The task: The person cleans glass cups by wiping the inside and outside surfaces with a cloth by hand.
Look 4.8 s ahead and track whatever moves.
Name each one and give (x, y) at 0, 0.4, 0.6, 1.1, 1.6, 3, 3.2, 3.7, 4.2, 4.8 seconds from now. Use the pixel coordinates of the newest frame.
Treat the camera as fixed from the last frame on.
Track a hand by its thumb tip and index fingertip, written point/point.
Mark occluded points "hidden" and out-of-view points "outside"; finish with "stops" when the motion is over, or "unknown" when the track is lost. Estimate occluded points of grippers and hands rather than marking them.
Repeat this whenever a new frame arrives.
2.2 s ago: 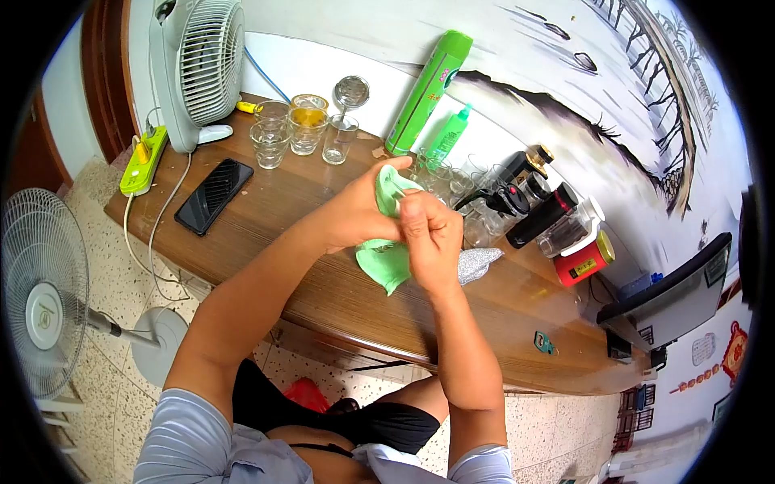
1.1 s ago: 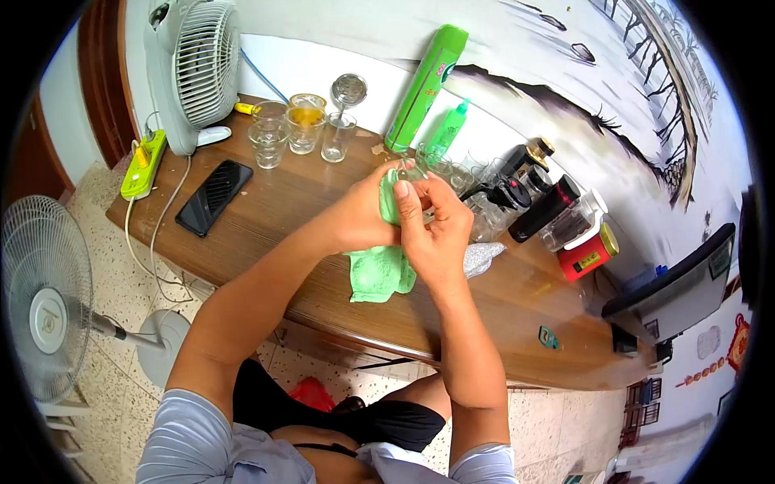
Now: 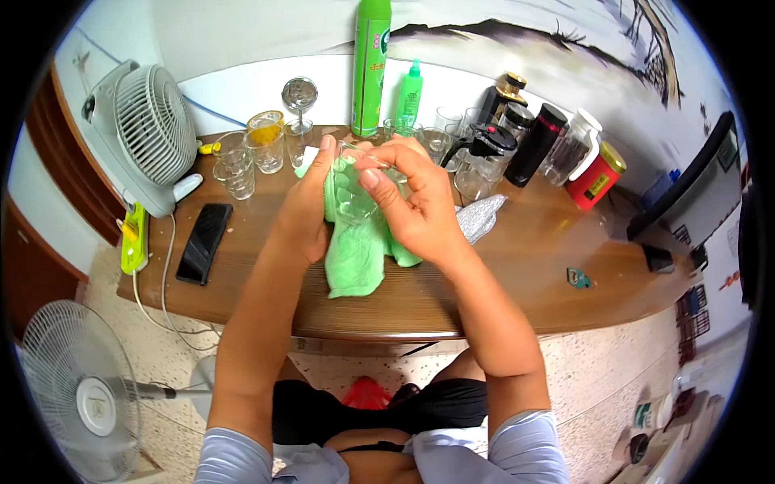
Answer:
green cleaning cloth: (358, 240) (349, 239) (355, 261) (355, 250) (353, 211) (346, 217) (346, 245) (350, 234) (330, 171) (349, 165)
clear dimpled glass cup: (355, 191) (357, 210) (350, 204) (351, 203) (361, 198) (353, 208) (353, 207) (352, 173) (346, 173) (368, 160)
left hand: (323, 136)/(367, 150) (317, 144)/(363, 147) (296, 130)/(366, 175) (315, 137)/(379, 157) (333, 149)/(362, 146) (313, 144)/(353, 155) (294, 131)/(373, 153) (306, 130)/(367, 153) (288, 145)/(326, 129) (325, 151)/(337, 123)
right hand: (366, 176)/(367, 165) (334, 222)/(359, 213) (330, 238)/(373, 224) (347, 210)/(371, 190) (357, 212)/(371, 196) (347, 226)/(361, 195) (347, 229)/(368, 201) (358, 189)/(373, 171) (346, 193)/(361, 192) (349, 189)/(364, 185)

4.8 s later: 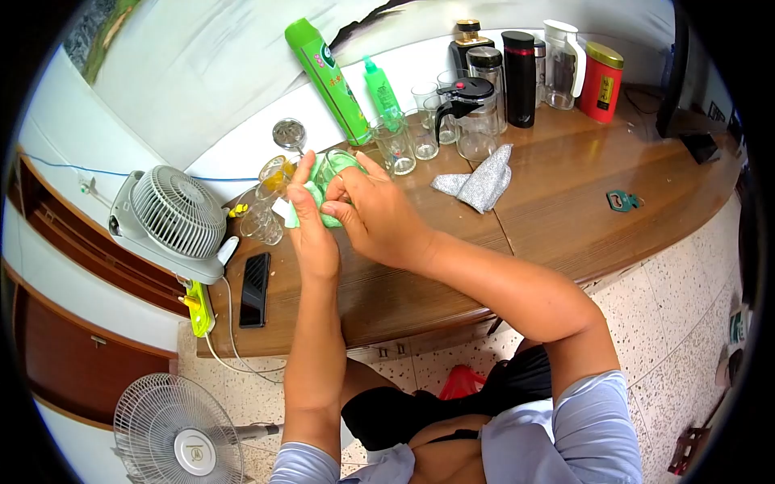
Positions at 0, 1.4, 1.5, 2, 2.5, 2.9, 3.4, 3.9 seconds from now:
green cleaning cloth: (322, 188) (331, 196) (329, 216) (370, 242) (350, 252) (346, 232) (350, 252) (358, 234)
clear dimpled glass cup: (334, 177) (335, 216) (331, 215) (349, 181) (341, 225) (336, 197) (343, 224) (340, 190)
left hand: (287, 190)/(303, 156) (279, 177)/(327, 162) (280, 180)/(335, 169) (318, 175)/(360, 171) (261, 192)/(339, 175) (299, 184)/(342, 173) (262, 191)/(364, 175) (313, 179)/(343, 169)
right hand: (328, 208)/(339, 200) (334, 237)/(334, 226) (331, 228)/(332, 217) (343, 183)/(346, 170) (335, 236)/(338, 226) (332, 205)/(341, 201) (327, 226)/(342, 224) (336, 190)/(349, 191)

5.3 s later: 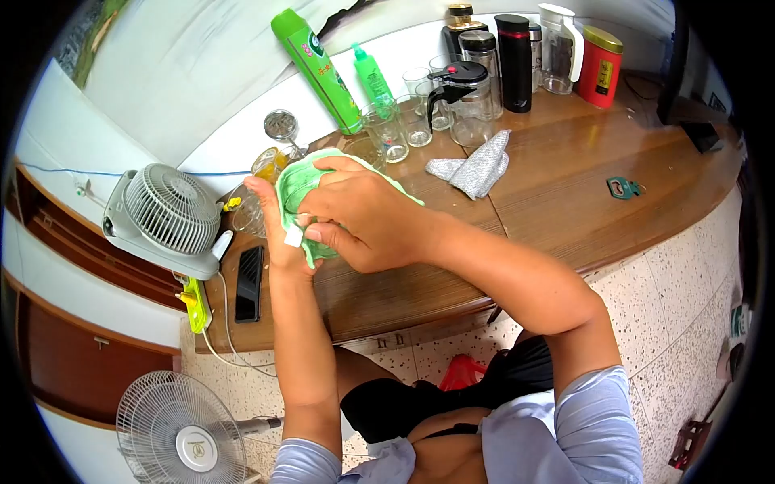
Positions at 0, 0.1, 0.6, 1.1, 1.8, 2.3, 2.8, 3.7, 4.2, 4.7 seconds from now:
green cleaning cloth: (300, 200) (306, 209) (329, 198) (346, 240) (316, 193) (349, 240) (339, 239) (332, 231) (330, 221) (347, 233)
clear dimpled glass cup: (305, 208) (311, 212) (328, 177) (329, 216) (320, 202) (331, 201) (326, 208) (320, 211) (322, 219) (329, 198)
left hand: (244, 181)/(321, 157) (250, 183)/(325, 168) (301, 174)/(330, 154) (268, 170)/(343, 158) (269, 167)/(328, 161) (286, 164)/(343, 155) (259, 178)/(327, 178) (265, 173)/(324, 184) (271, 175)/(321, 168) (264, 172)/(331, 158)
right hand: (317, 230)/(319, 224) (315, 221)/(316, 211) (329, 185)/(333, 179) (316, 203)/(318, 190) (318, 220)/(322, 210) (320, 185)/(320, 168) (307, 228)/(330, 198) (303, 235)/(345, 214) (302, 234)/(311, 212) (319, 191)/(323, 172)

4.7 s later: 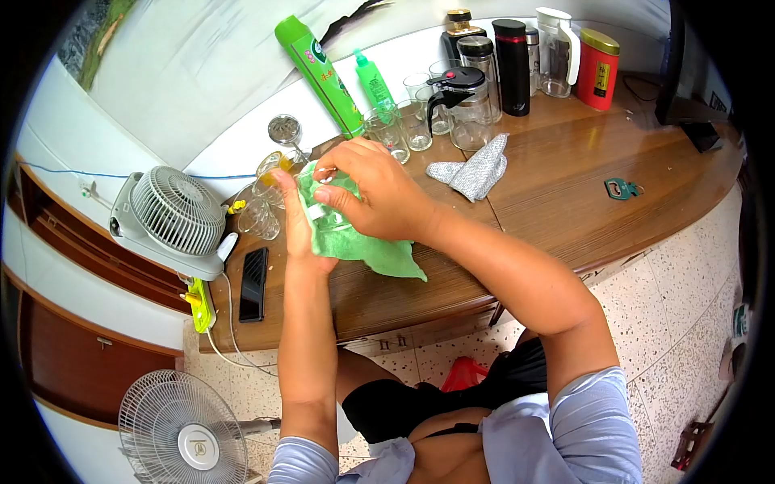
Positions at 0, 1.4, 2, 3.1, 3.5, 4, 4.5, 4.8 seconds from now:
green cleaning cloth: (349, 235) (320, 183) (357, 216) (344, 197) (360, 241) (354, 237) (338, 227) (349, 227)
clear dimpled glass cup: (332, 201) (327, 193) (342, 168) (343, 169) (339, 199) (327, 200) (315, 199) (322, 192)
left hand: (269, 176)/(333, 162) (269, 175)/(323, 156) (316, 173)/(345, 159) (321, 174)/(342, 161) (289, 172)/(345, 155) (314, 169)/(350, 161) (284, 185)/(318, 163) (266, 174)/(325, 157)
right hand: (322, 194)/(325, 175) (325, 214)/(336, 210) (332, 165)/(345, 164) (341, 162)/(344, 168) (322, 184)/(332, 183) (317, 182)/(331, 183) (324, 177)/(320, 175) (336, 168)/(320, 155)

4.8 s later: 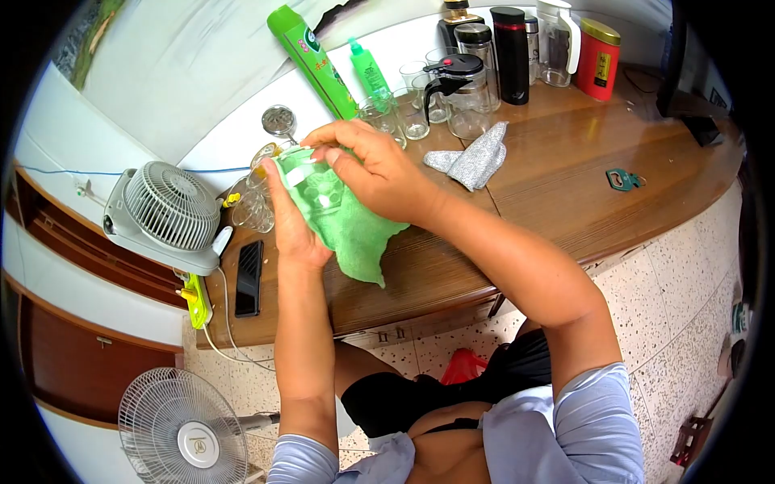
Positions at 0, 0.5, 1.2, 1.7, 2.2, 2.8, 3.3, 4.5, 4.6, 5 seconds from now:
green cleaning cloth: (344, 218) (342, 233) (319, 200) (333, 234) (330, 221) (336, 230) (344, 202) (300, 190) (301, 190) (343, 219)
clear dimpled glass cup: (315, 181) (315, 193) (323, 193) (313, 196) (324, 188) (317, 178) (341, 143) (309, 195) (309, 197) (320, 170)
left hand: (258, 165)/(318, 146) (283, 168)/(320, 162) (273, 163)/(320, 152) (280, 165)/(313, 153) (272, 162)/(331, 155) (280, 166)/(323, 154) (288, 164)/(321, 140) (266, 172)/(295, 155) (270, 169)/(299, 153) (291, 164)/(330, 149)
right hand: (329, 157)/(312, 144) (301, 209)/(323, 174) (313, 209)/(323, 177) (311, 206)/(328, 185) (318, 201)/(329, 181) (310, 196)/(333, 183) (325, 131)/(343, 143) (306, 216)/(329, 201) (309, 224)/(328, 207) (319, 182)/(338, 175)

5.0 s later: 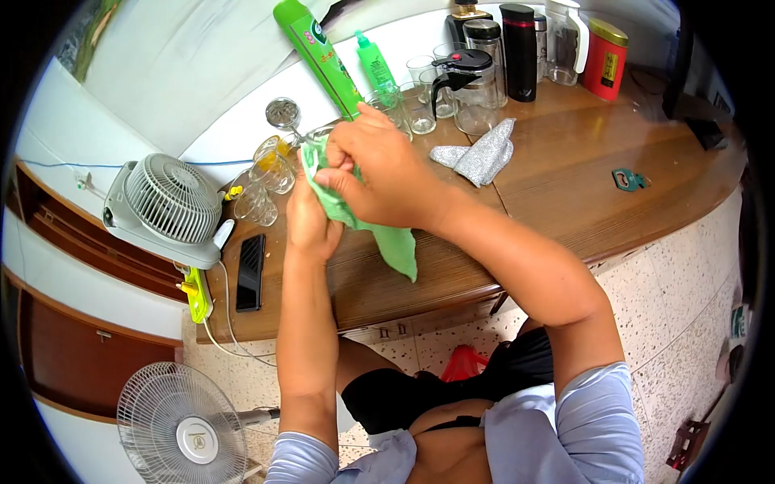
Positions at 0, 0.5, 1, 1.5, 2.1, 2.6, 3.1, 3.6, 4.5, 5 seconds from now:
green cleaning cloth: (349, 213) (315, 189) (356, 223) (315, 190) (322, 187) (322, 195) (316, 187) (329, 200) (317, 193) (321, 192)
clear dimpled glass cup: (327, 162) (318, 196) (340, 183) (322, 192) (320, 182) (316, 176) (317, 181) (323, 183) (318, 186) (323, 176)
left hand: (296, 156)/(336, 142) (273, 154)/(331, 150) (299, 154)/(339, 145) (274, 161)/(322, 149) (303, 163)/(322, 145) (261, 164)/(317, 133) (285, 162)/(316, 144) (271, 157)/(324, 133) (277, 163)/(316, 145) (272, 158)/(321, 137)
right hand: (326, 174)/(345, 168) (323, 226)/(346, 206) (321, 186)/(324, 160) (319, 214)/(327, 180) (309, 211)/(321, 150) (316, 207)/(331, 111) (303, 221)/(309, 145) (315, 182)/(335, 107) (311, 213)/(314, 148) (308, 212)/(321, 131)

